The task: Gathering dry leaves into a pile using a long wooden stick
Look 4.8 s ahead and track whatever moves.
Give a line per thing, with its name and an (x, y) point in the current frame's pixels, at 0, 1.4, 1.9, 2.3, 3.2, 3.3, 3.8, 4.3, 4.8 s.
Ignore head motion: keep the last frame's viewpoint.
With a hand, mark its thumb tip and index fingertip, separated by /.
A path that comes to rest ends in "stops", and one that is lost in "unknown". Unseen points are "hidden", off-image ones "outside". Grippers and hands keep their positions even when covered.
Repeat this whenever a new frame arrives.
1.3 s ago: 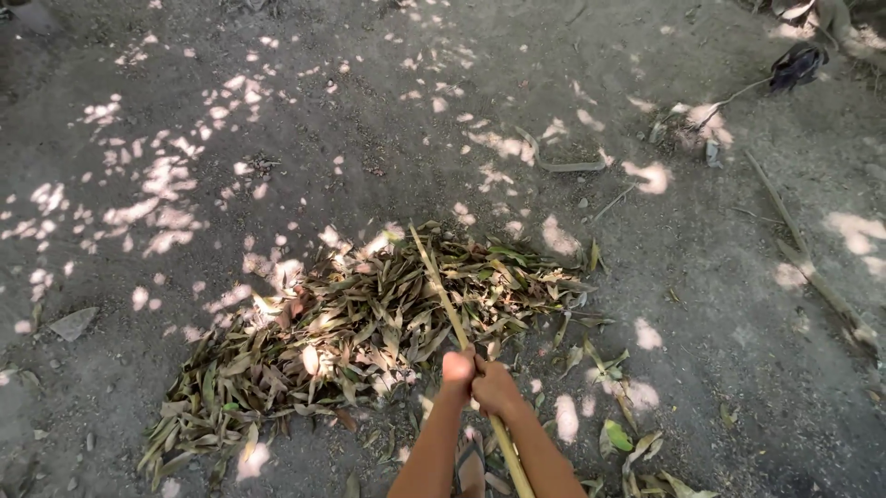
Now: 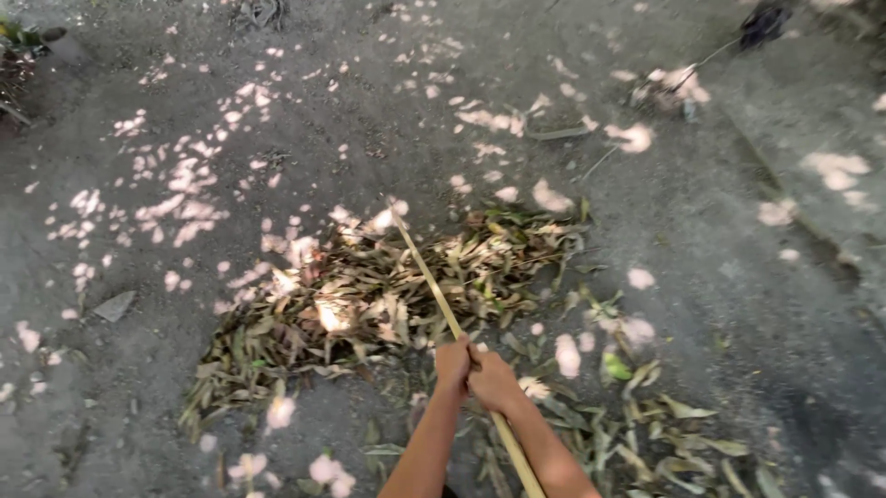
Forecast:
long wooden stick: (458, 335) (381, 390) (378, 411) (353, 338) (374, 411) (373, 429) (337, 435) (245, 334) (240, 324)
pile of dry leaves: (388, 297) (359, 307) (352, 324) (336, 300) (339, 320) (334, 327) (316, 354) (304, 295) (302, 281)
left hand: (465, 335)/(473, 351) (398, 400)/(402, 412) (393, 418)/(393, 436) (371, 343)/(379, 356) (388, 417)/(393, 432) (389, 437)/(393, 456) (354, 436)/(361, 455) (270, 340)/(279, 354) (263, 333)/(275, 344)
right hand: (470, 371)/(460, 364) (384, 429)/(380, 400) (388, 465)/(385, 426) (331, 378)/(344, 353) (366, 465)/(369, 430) (370, 493)/(374, 453) outside/(333, 459) (212, 370)/(228, 351) (213, 360)/(229, 342)

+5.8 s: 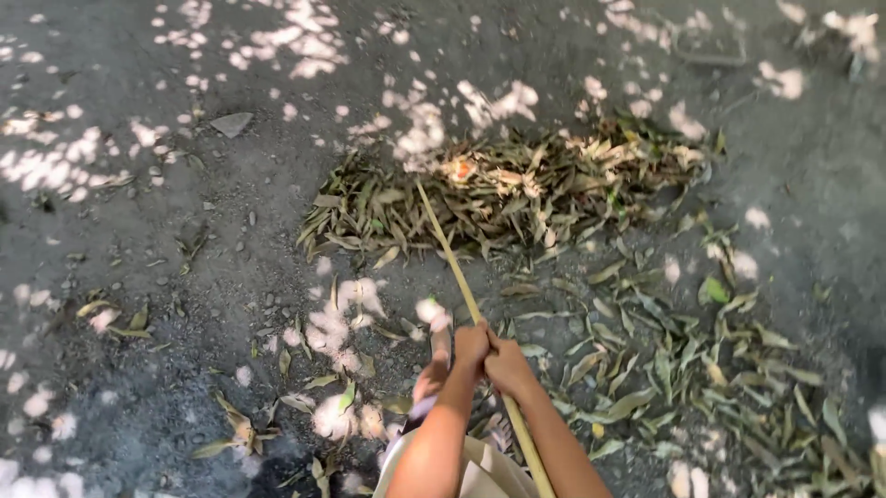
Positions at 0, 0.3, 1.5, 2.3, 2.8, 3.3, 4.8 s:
long wooden stick: (473, 311) (478, 283) (424, 257) (486, 387) (443, 300) (389, 231) (506, 298)
pile of dry leaves: (505, 187) (498, 188) (479, 183) (523, 254) (514, 222) (478, 171) (541, 223)
left hand: (489, 321)/(494, 335) (492, 288)/(496, 304) (439, 264)/(443, 277) (495, 381)/(507, 393) (459, 294)/(461, 306) (401, 233)/(410, 245) (513, 303)/(519, 326)
right hand: (486, 360)/(479, 331) (493, 329)/(485, 306) (443, 289)/(426, 276) (515, 440)/(495, 406) (468, 347)/(452, 321) (409, 258)/(397, 245) (532, 342)/(515, 314)

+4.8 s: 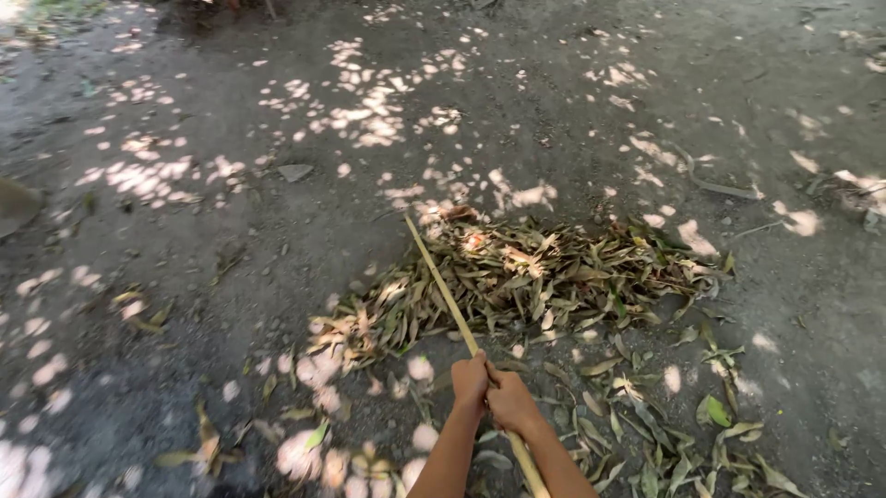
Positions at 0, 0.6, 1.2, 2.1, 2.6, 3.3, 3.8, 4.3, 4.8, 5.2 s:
long wooden stick: (471, 343) (470, 259) (497, 343) (497, 396) (453, 323) (462, 366) (500, 442) (510, 415) (505, 329) (517, 333)
pile of dry leaves: (512, 279) (484, 234) (494, 269) (514, 329) (499, 283) (502, 288) (528, 321) (521, 337) (491, 295) (498, 285)
left hand: (480, 352)/(478, 373) (481, 272)/(487, 287) (508, 360)/(516, 371) (504, 401)/(516, 412) (462, 328)/(469, 338) (473, 376)/(484, 386) (520, 467)/(523, 475) (518, 417)/(529, 433) (514, 340)/(521, 349) (529, 346)/(535, 355)
right hand: (483, 386)/(476, 359) (468, 283)/(471, 279) (510, 381)/(499, 369) (516, 449)/(506, 412) (467, 355)/(459, 339) (480, 412)/(469, 397) outside (534, 470)/(521, 430) (522, 366)/(512, 340) (543, 371)/(525, 349)

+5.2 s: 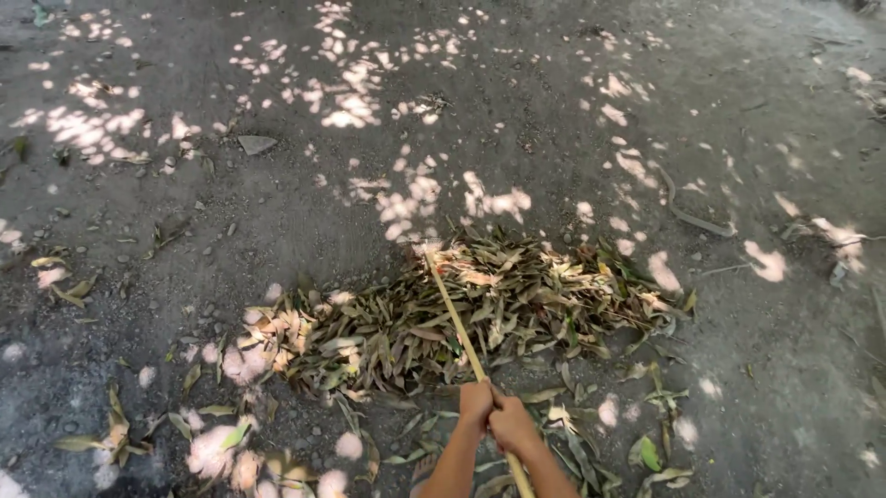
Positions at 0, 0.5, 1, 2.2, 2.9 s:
long wooden stick: (476, 367) (525, 458) (542, 454) (539, 352) (557, 462)
pile of dry leaves: (464, 311) (500, 352) (521, 385) (480, 315) (507, 405)
left hand: (488, 379)/(493, 389) (541, 475)/(548, 488) (549, 458)/(556, 480) (549, 369)/(552, 377) (564, 467)/(569, 479)
right hand: (497, 418)/(482, 387) outside/(536, 494) outside/(555, 474) (556, 396)/(544, 374) outside/(567, 497)

